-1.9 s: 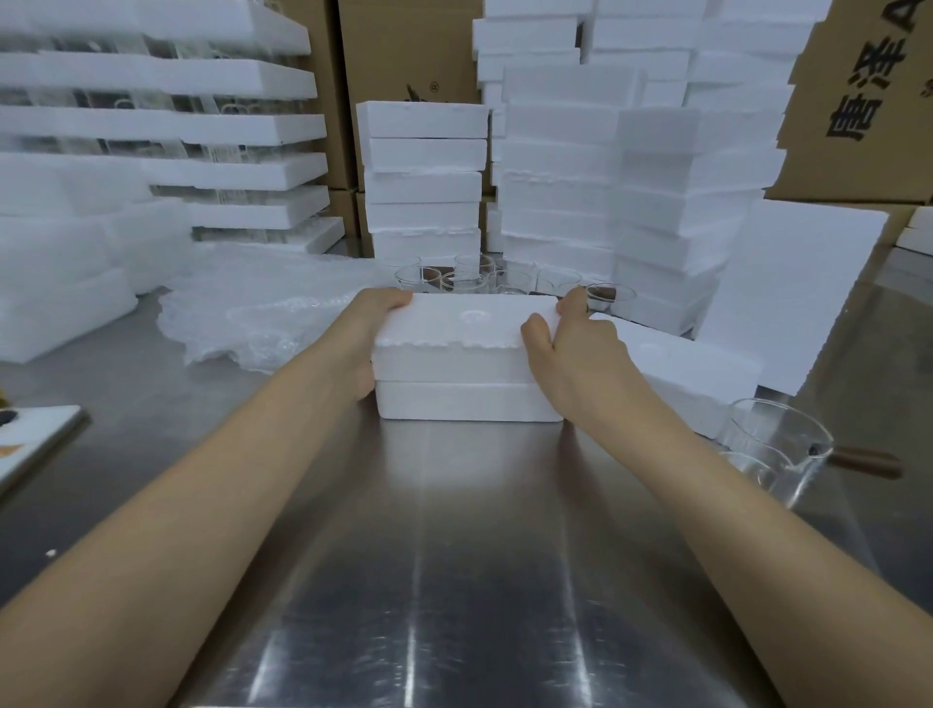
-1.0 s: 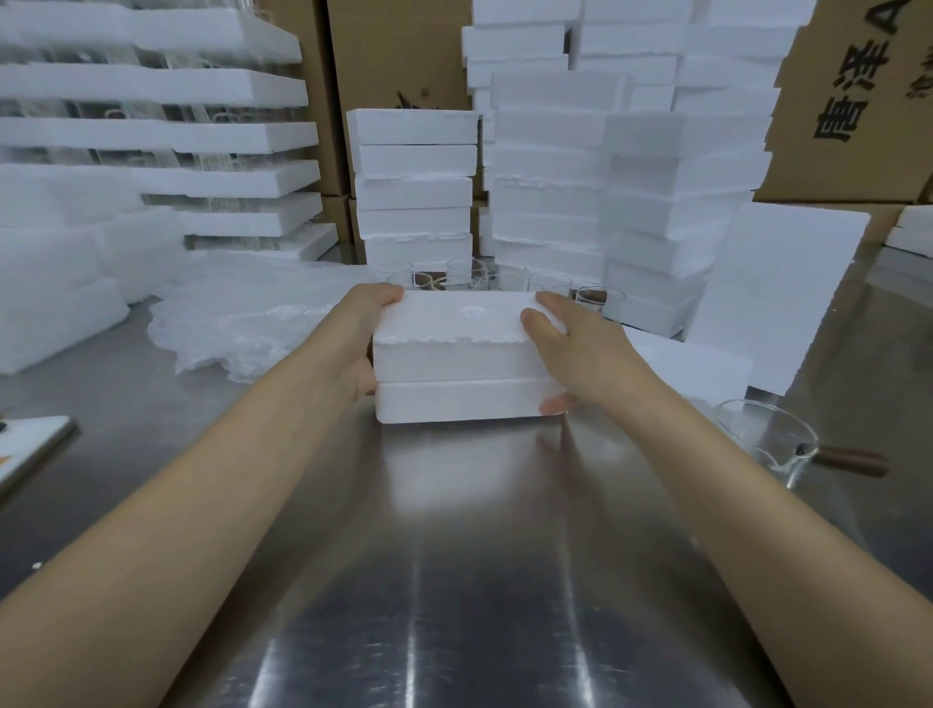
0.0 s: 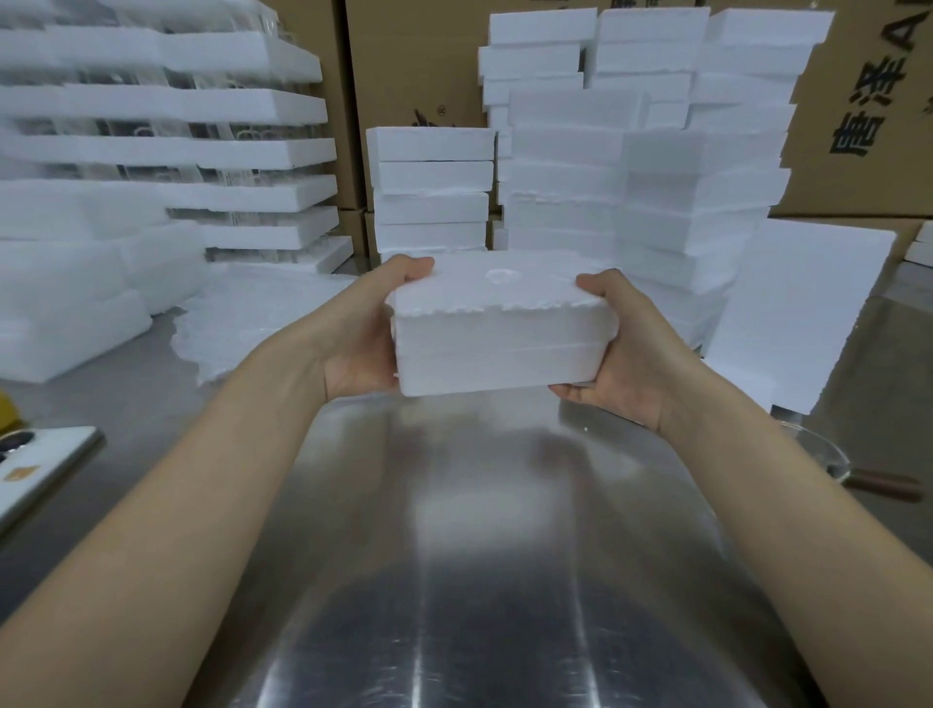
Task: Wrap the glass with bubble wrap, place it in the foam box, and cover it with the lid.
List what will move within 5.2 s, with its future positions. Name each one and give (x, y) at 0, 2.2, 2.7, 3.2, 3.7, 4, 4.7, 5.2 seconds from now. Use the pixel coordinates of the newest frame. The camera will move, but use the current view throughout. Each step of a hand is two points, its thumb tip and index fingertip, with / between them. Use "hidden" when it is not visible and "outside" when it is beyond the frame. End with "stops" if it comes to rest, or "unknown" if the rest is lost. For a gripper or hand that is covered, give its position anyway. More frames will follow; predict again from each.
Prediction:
closed white foam box: (500, 323) (354, 254) (350, 247) (354, 253) (341, 260) stops
white foam box base: (736, 385) (736, 385) (736, 385) (736, 385) (736, 385) (736, 385) (577, 418) (576, 300)
left hand: (442, 274)/(457, 293) (331, 234)/(323, 228) (374, 275)/(343, 243) (367, 262)/(335, 247) (354, 223)/(333, 251) (409, 261)/(430, 256) (429, 361)/(437, 323) (442, 294)/(474, 299)
right hand: (569, 283)/(562, 294) (469, 410)/(444, 406) (470, 410)/(443, 406) (467, 405)/(443, 405) (469, 406)/(444, 409) (475, 381)/(451, 384) (513, 390)/(544, 341) (618, 236)/(576, 245)

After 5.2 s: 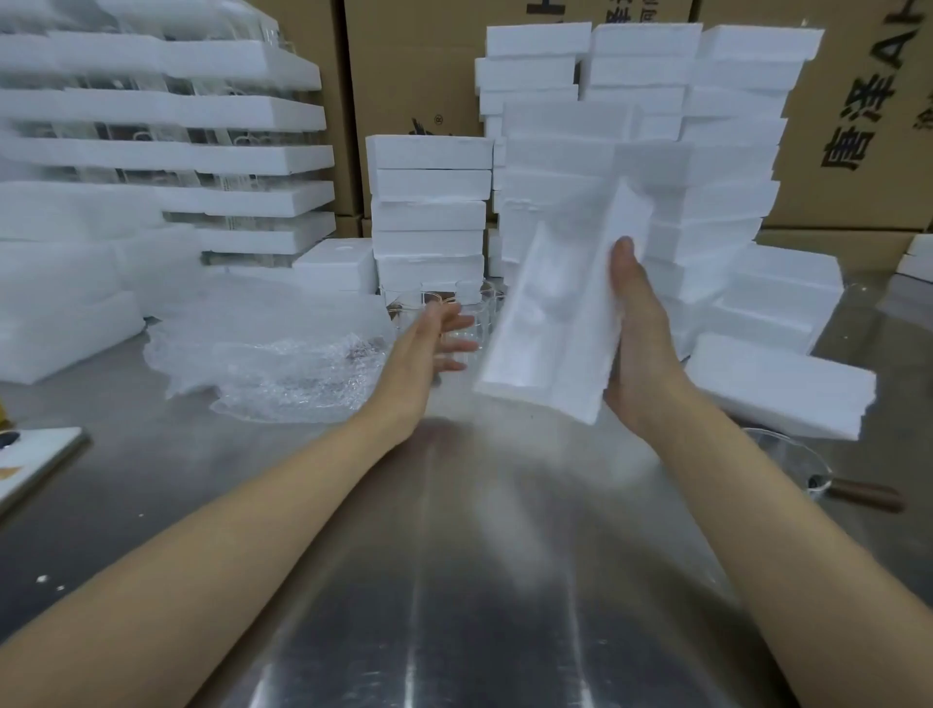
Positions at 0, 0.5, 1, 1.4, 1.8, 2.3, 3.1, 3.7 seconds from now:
white foam box base: (561, 307) (477, 392) (482, 415) (484, 425) stops
white foam box lid: (780, 385) (771, 401) (609, 419) (584, 398) (593, 413) stops
bubble wrap sheet: (303, 358) (303, 358) (303, 358) (285, 354) (300, 349) (481, 361) (500, 365) (440, 321)
glass cup with wooden handle: (784, 467) (784, 467) (784, 467) (784, 467) (784, 467) (784, 467) (669, 395) (661, 348)
left hand: (432, 299)/(465, 305) (463, 354)/(472, 364) (465, 368)/(444, 351) (397, 327)/(368, 320) (366, 321)/(369, 299) (519, 409)/(533, 343) (498, 379)/(503, 358) (398, 293)/(408, 298)
right hand: (605, 244)/(563, 252) (619, 368)/(627, 338) (544, 387)/(517, 344) (514, 383)/(503, 401) (520, 360)/(510, 347) (562, 358)/(552, 348) (665, 347)/(647, 343) (660, 334)/(673, 334)

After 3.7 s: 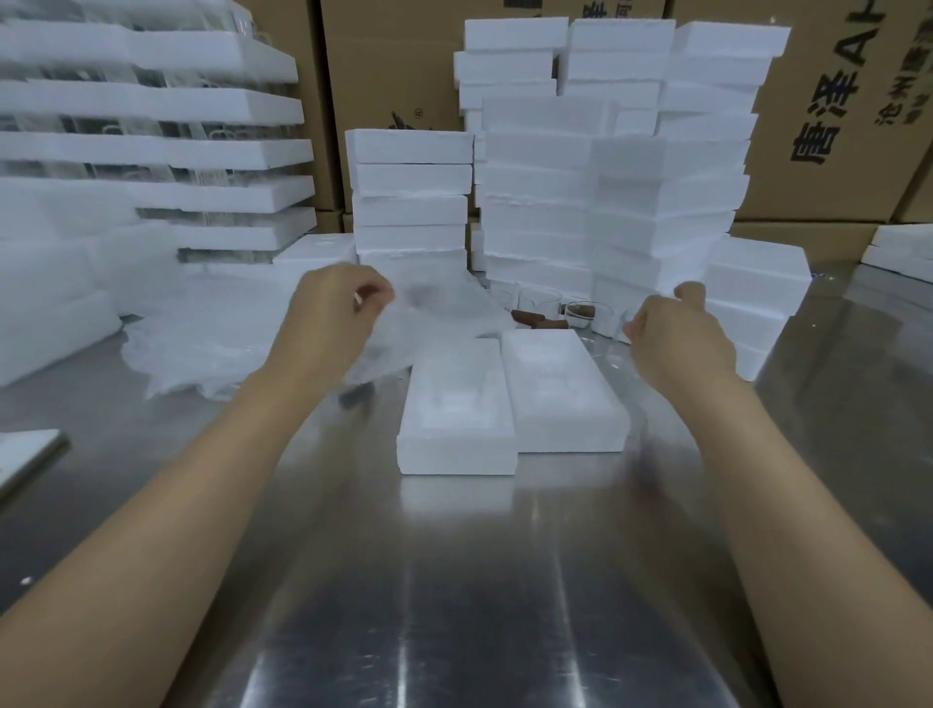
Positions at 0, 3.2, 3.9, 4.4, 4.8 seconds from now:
bubble wrap sheet: (423, 314) (465, 272) (543, 303) (536, 278) (510, 283)
glass cup with wooden handle: (634, 336) (430, 264) (529, 315) (510, 291) (496, 282)
left hand: (380, 287)/(390, 292) (425, 255)/(400, 255) (533, 341)/(515, 303) (509, 304)/(484, 280) (505, 304)/(462, 253)
right hand: (636, 322)/(648, 323) (558, 281)/(555, 242) (548, 273)/(572, 230) (556, 267)/(558, 265) (534, 278)/(510, 294)

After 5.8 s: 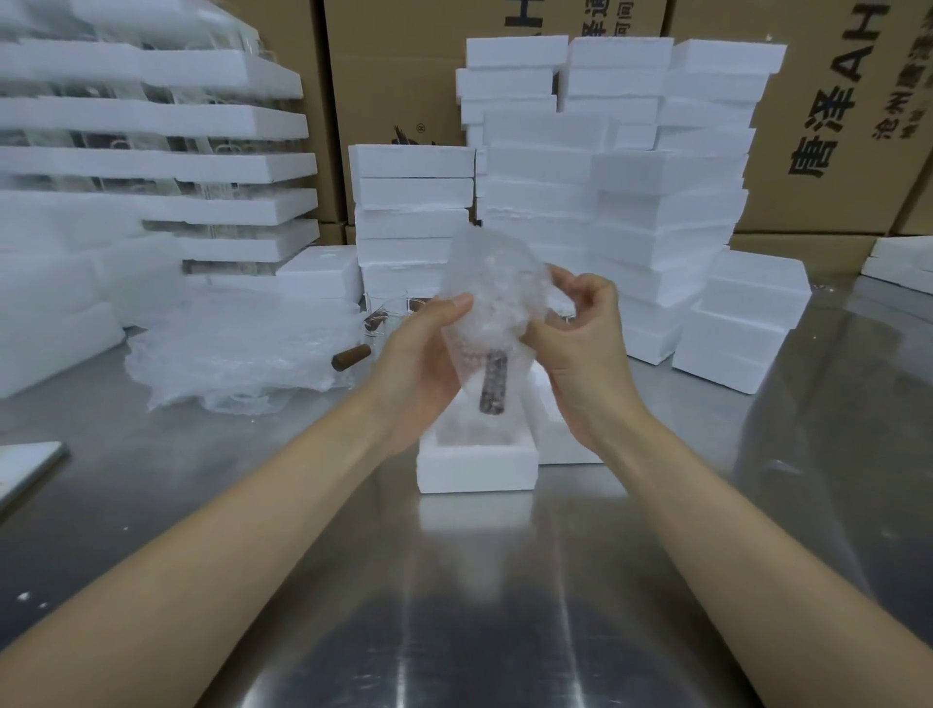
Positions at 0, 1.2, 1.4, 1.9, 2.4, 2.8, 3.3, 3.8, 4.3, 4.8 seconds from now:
bubble wrap sheet: (493, 307) (463, 319) (440, 317) (485, 324) (528, 316) (485, 331) (473, 334) (478, 337) (489, 334) (495, 330)
glass cup with wooden handle: (493, 311) (463, 324) (437, 322) (478, 327) (514, 331) (482, 345) (472, 351) (478, 354) (487, 351) (489, 349)
left hand: (476, 304)/(508, 291) (434, 325)/(464, 319) (408, 337)/(428, 319) (441, 298)/(441, 321) (521, 340)/(471, 366) (481, 315)/(471, 350) (467, 326)/(452, 357) (471, 319)/(455, 354) (501, 346)/(480, 332) (507, 337)/(479, 276)
right hand: (502, 322)/(553, 280) (456, 345)/(462, 268) (416, 370)/(462, 254) (483, 323)/(509, 287) (525, 305)/(516, 289) (482, 326)/(490, 290) (482, 321)/(471, 320) (494, 324)/(508, 283) (510, 345)/(496, 368) (515, 343)/(492, 354)

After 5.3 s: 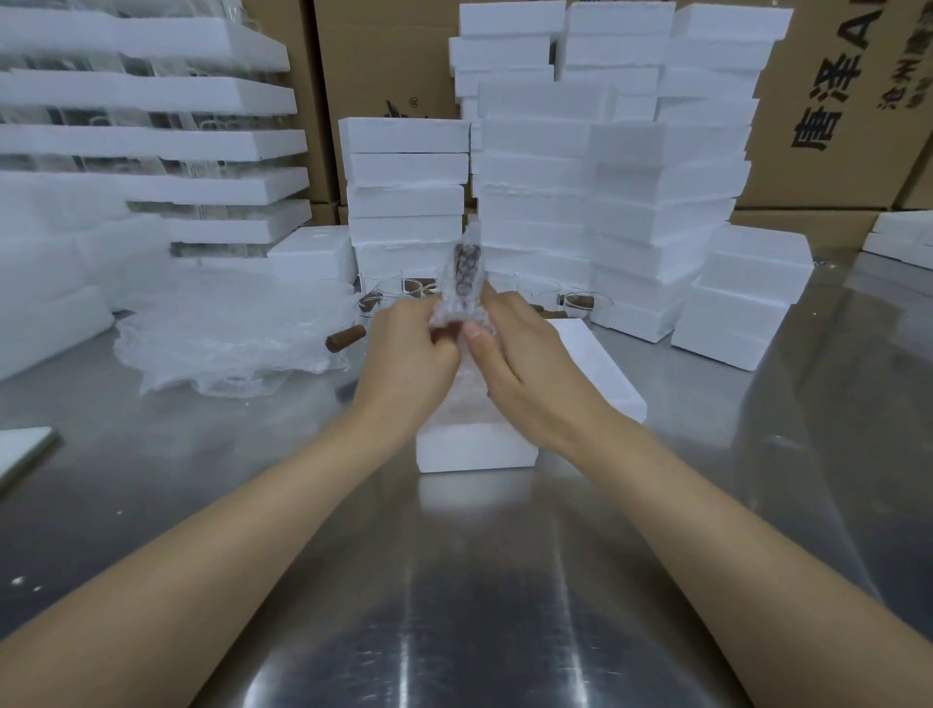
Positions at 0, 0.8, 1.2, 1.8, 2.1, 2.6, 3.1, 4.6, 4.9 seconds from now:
bubble wrap sheet: (464, 299) (484, 306) (494, 308) (472, 305) (466, 303) (506, 302) (514, 298) (468, 298) (466, 296)
glass cup with wooden handle: (464, 321) (481, 327) (488, 330) (478, 323) (472, 322) (498, 324) (505, 319) (460, 312) (454, 308)
left hand: (439, 327)/(448, 348) (468, 314)/(453, 354) (493, 307)/(475, 316) (487, 314)/(492, 327) (466, 317)/(480, 340) (497, 302)/(499, 282) (507, 295)/(511, 280) (438, 295)/(446, 268) (446, 302)/(477, 295)
right hand: (466, 318)/(456, 296) (495, 314)/(482, 320) (508, 315)/(488, 323) (498, 320)/(480, 283) (487, 316)/(466, 298) (529, 306)/(506, 310) (531, 302)/(506, 307) (459, 315)/(465, 287) (458, 309)/(467, 279)

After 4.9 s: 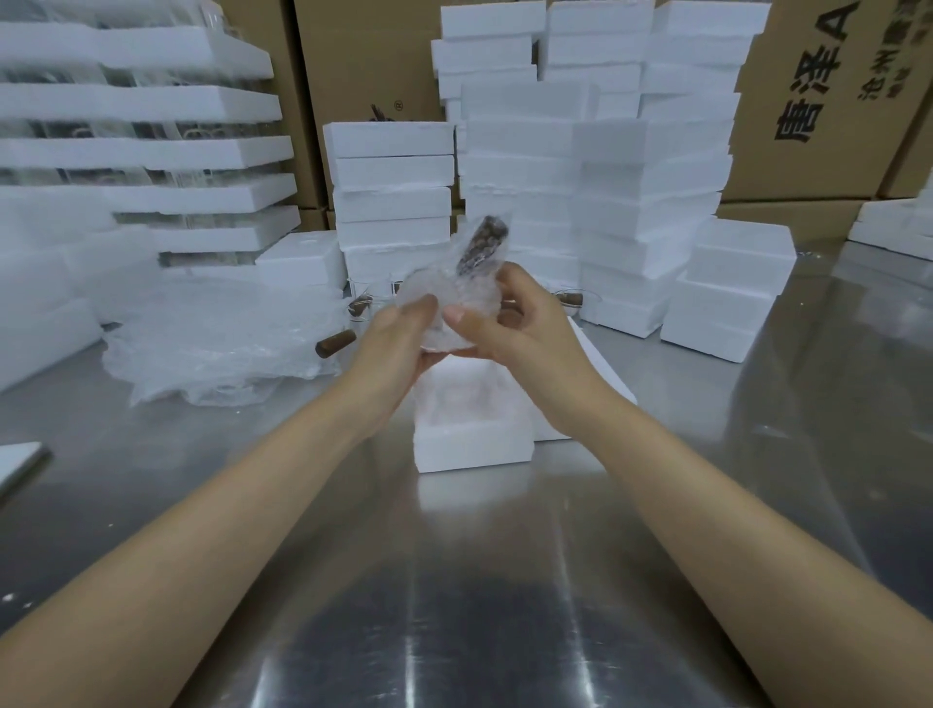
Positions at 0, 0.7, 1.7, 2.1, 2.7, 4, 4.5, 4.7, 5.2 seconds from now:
white foam box base: (472, 410) (472, 410) (472, 410) (472, 410) (472, 410) (429, 424) (454, 389) stops
white foam box lid: (588, 385) (588, 385) (588, 385) (588, 385) (588, 385) (546, 452) (561, 456) (560, 457) (564, 399)
bubble wrap sheet: (452, 296) (459, 292) (486, 312) (465, 309) (492, 312) (477, 344) (476, 355) (479, 348) (447, 350)
glass cup with wooden handle: (440, 308) (444, 294) (483, 309) (462, 309) (481, 307) (458, 345) (457, 358) (457, 352) (444, 353)
left hand: (432, 303)/(464, 294) (424, 277)/(474, 286) (474, 283)/(472, 254) (447, 281)/(454, 230) (477, 340)/(472, 343) (478, 351)/(441, 369) (484, 351)/(451, 366) (489, 327)/(457, 375) (417, 322)/(431, 323)
right hand: (443, 309)/(452, 279) (450, 336)/(477, 270) (506, 301)/(466, 256) (468, 288)/(455, 240) (524, 261)/(496, 300) (486, 383)/(489, 370) (507, 386)/(520, 380) (506, 375)/(516, 372) (520, 354)/(516, 337)

